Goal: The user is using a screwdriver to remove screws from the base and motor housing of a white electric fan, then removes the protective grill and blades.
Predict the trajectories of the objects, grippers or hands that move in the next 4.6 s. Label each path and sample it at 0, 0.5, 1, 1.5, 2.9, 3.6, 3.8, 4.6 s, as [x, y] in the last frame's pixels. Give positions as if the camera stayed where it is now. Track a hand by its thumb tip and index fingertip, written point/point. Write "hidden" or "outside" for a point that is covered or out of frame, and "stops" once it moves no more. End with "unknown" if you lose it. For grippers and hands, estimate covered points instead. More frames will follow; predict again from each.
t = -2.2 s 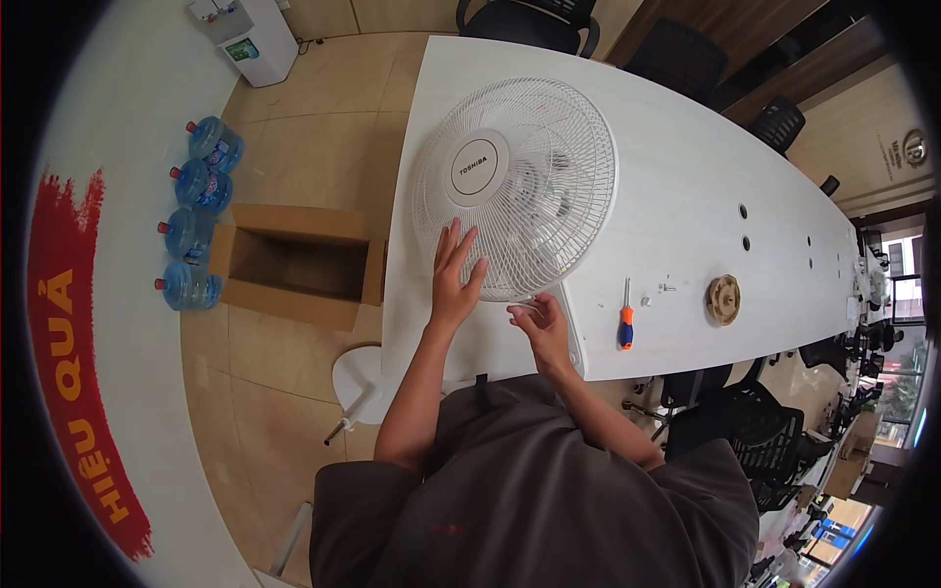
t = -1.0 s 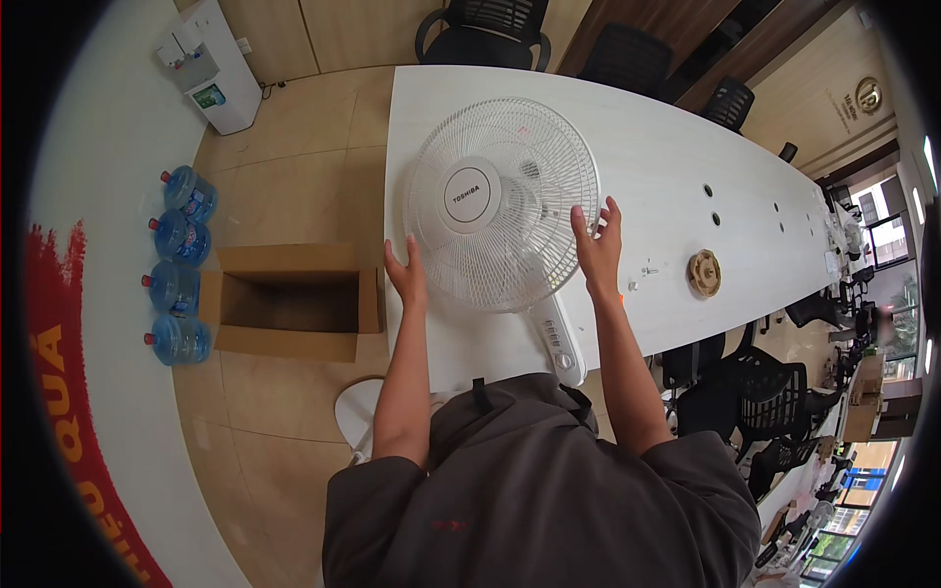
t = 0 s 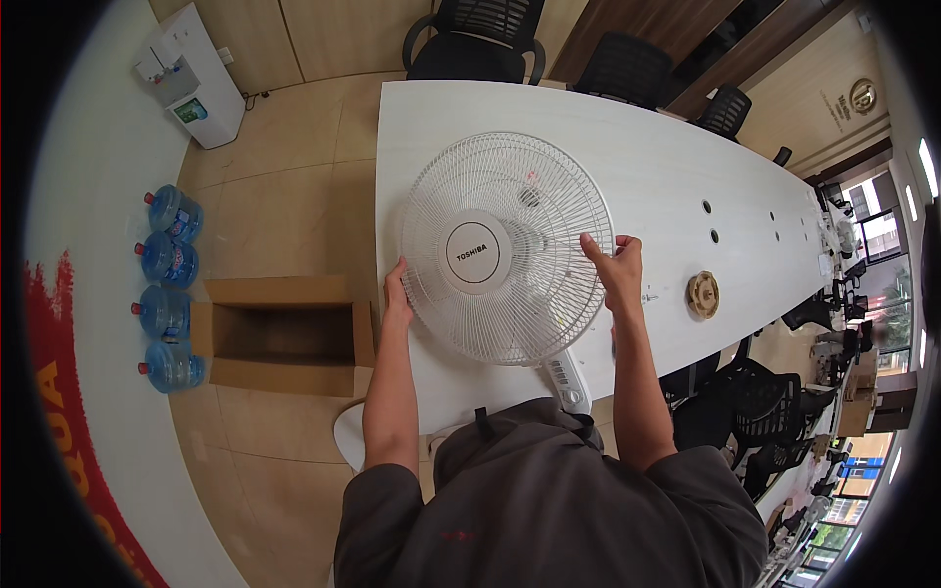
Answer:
white Toshiba front fan grille: [491, 250] [489, 246] [485, 249] [491, 245] [492, 260] [500, 271] stops
left hand: [401, 256]/[418, 261] [402, 253]/[410, 265] [402, 255]/[412, 273] [440, 236]/[408, 238] [399, 246]/[413, 255] [402, 244]/[413, 255] [405, 241]/[415, 252] [398, 233]/[414, 247]
right hand: [581, 237]/[611, 244] [580, 212]/[610, 233] [576, 216]/[612, 239] [582, 211]/[616, 235] [576, 242]/[595, 226] [582, 263]/[626, 254] [584, 259]/[628, 252] [602, 318]/[618, 312]

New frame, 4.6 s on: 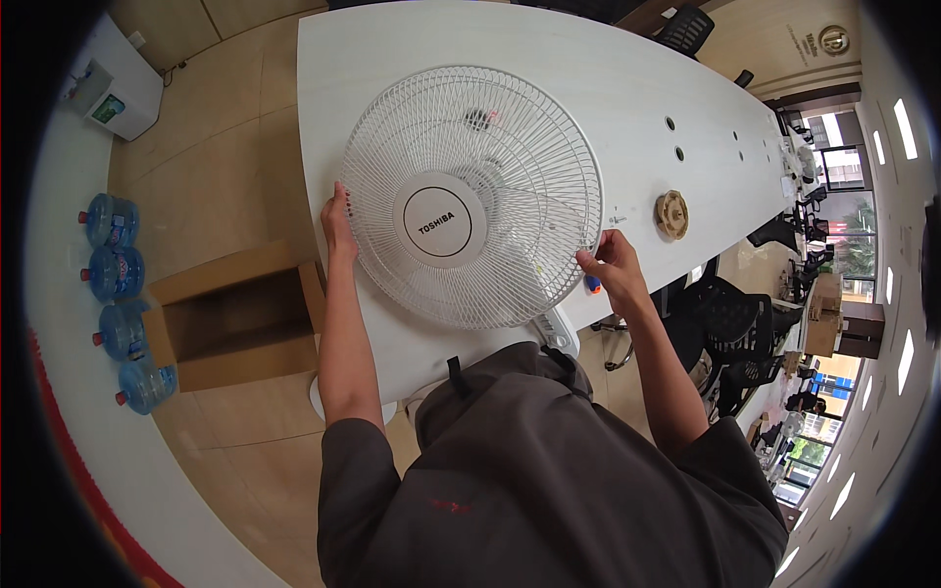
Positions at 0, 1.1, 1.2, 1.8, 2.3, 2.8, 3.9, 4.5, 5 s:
white Toshiba front fan grille: [457, 209] [466, 204] [457, 211] [445, 202] [444, 188] [454, 184] [450, 180] [455, 172] [463, 164]
white electric fan body: [488, 198] [498, 199] [489, 202] [483, 211] [488, 202] [495, 200] [483, 192] [472, 186] [469, 184]
left hand: [334, 182]/[354, 193] [373, 235]/[349, 222] [432, 295]/[388, 263] [505, 329]/[456, 259] [496, 312]/[442, 240] [488, 305]/[426, 230] [477, 309]/[494, 288] [479, 305]/[481, 301] [472, 284]/[468, 281]
right hand: [575, 253]/[592, 245] [565, 296]/[576, 273] [531, 325]/[538, 299] [497, 337]/[514, 293] [503, 328]/[511, 289] [491, 317]/[490, 300] [500, 277]/[522, 242] [481, 274]/[497, 238] [478, 276]/[491, 240]

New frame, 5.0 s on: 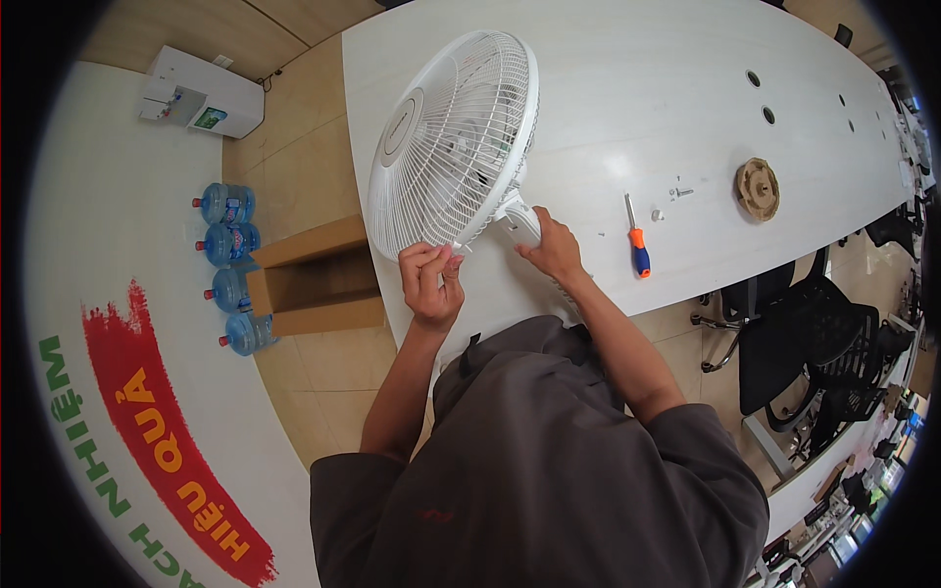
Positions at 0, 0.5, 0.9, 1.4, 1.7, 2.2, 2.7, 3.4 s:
white Toshiba front fan grille: [438, 141] [433, 146] [438, 177] [468, 180] [467, 179] [481, 148] [484, 153] [478, 163]
white electric fan body: [482, 157] [479, 159] [476, 177] [503, 175] [500, 174] [508, 170] [491, 159] [477, 159]
left hand: [457, 253]/[449, 250] [472, 264]/[461, 265] [507, 304]/[500, 294] [399, 217]/[415, 218] [405, 209]/[425, 215] [392, 178]/[415, 183] [371, 163]/[372, 168] [376, 170]/[367, 175]
right hand: [519, 249]/[534, 212] [511, 157]/[536, 154] [542, 178]/[565, 173] [575, 171]/[582, 167] [584, 166]/[590, 160] [614, 113]/[611, 119] [624, 154]/[606, 162] [408, 48]/[424, 43]

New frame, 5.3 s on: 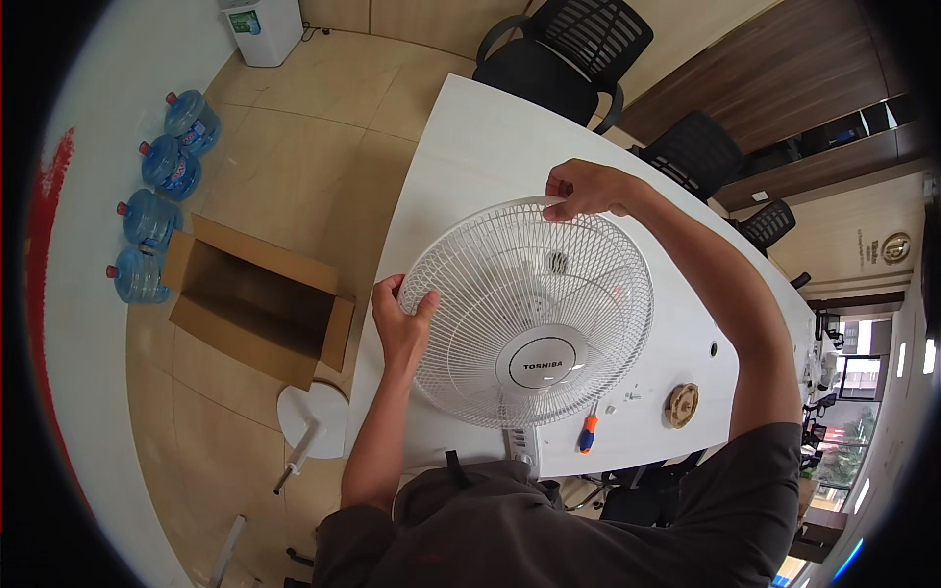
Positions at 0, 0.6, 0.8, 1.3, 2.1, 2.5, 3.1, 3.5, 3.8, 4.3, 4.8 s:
white Toshiba front fan grille: [535, 335] [532, 334] [531, 335] [528, 336] [524, 329] [524, 327] [519, 324] [518, 328] [518, 326] [520, 311] [514, 310]
left hand: [436, 291]/[405, 279] [428, 286]/[404, 278] [420, 282]/[398, 276] [404, 277]/[393, 272] [396, 263]/[387, 266] [398, 260]/[388, 262] [386, 270]/[386, 275] [384, 275]/[382, 279] [383, 261]/[385, 270] [387, 233]/[395, 244] [375, 237]/[387, 246]
right hand: [549, 221]/[555, 203] [553, 232]/[556, 204] [601, 258]/[600, 221] [609, 268]/[616, 234] [608, 255]/[618, 220] [623, 362]/[623, 347] [617, 354]/[626, 344] [614, 361]/[623, 347] [539, 428]/[546, 405] [523, 425]/[544, 406] [522, 424]/[544, 402]

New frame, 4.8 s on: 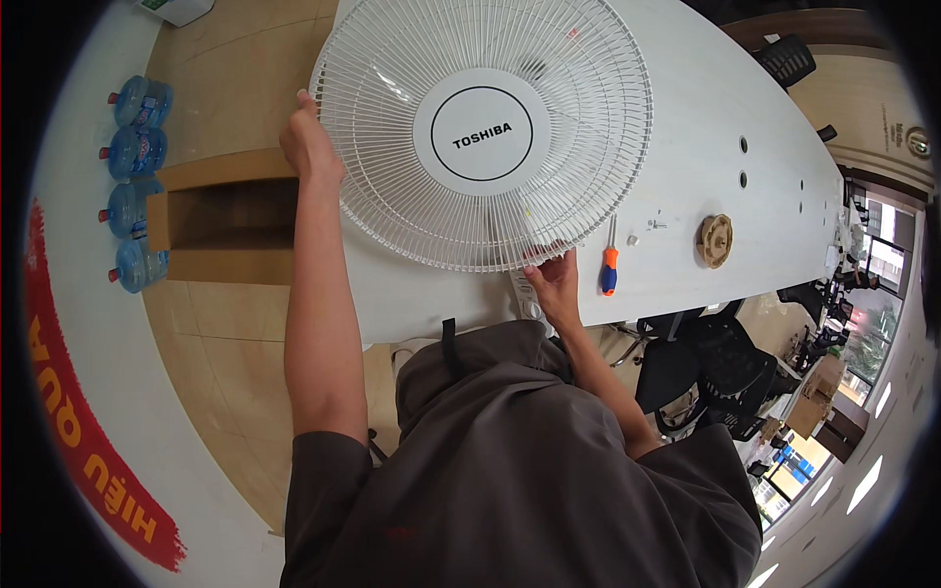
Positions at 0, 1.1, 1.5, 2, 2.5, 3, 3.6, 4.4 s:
white Toshiba front fan grille: [482, 125] [482, 145] [483, 162] [473, 166] [474, 167] [468, 159] [462, 153] [458, 153]
left hand: [303, 91]/[326, 98] [296, 110]/[316, 110] [292, 114]/[314, 107] [286, 119]/[312, 109] [286, 114]/[314, 103] [292, 121]/[317, 111] [296, 125]/[321, 121] [320, 121]/[317, 131]
right hand: [524, 266]/[547, 236] [519, 278]/[530, 257] [518, 293]/[526, 272] [528, 285]/[528, 277] [521, 287]/[524, 278] [530, 279]/[544, 262] [569, 235]/[589, 217] [571, 231]/[590, 220]

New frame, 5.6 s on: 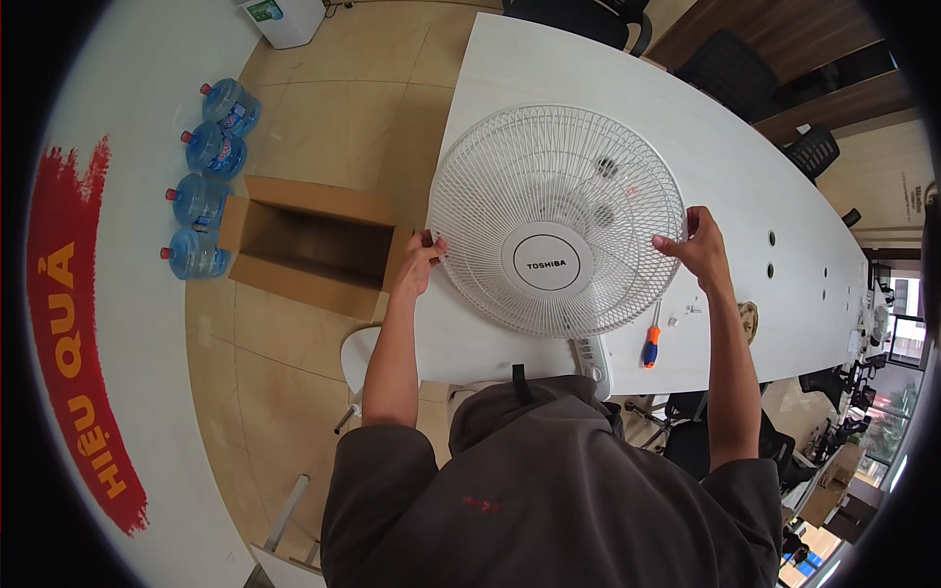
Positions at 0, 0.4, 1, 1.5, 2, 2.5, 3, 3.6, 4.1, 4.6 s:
white Toshiba front fan grille: [551, 240] [548, 239] [547, 238] [551, 244] [556, 244] [559, 245] [566, 245] [474, 298] [451, 304] [463, 301]
white electric fan body: [562, 229] [564, 230] [569, 232] [578, 233] [587, 240] [592, 242] [598, 247] [570, 238] [557, 241] [560, 240]
left hand: [442, 237]/[442, 232] [443, 239]/[440, 237] [443, 235]/[441, 235] [594, 157]/[573, 99] [628, 208]/[640, 166] [626, 211]/[642, 171] [650, 252]/[660, 216] [555, 206]/[524, 173] [520, 238]/[498, 217] [524, 243]/[518, 229]
right hand: [653, 241]/[685, 221] [648, 236]/[686, 217] [642, 232]/[683, 213] [639, 245]/[676, 222] [666, 228]/[658, 219] [654, 233]/[649, 226] [649, 228]/[650, 228] [667, 244]/[663, 245] [671, 241]/[663, 239] [654, 252]/[660, 239]

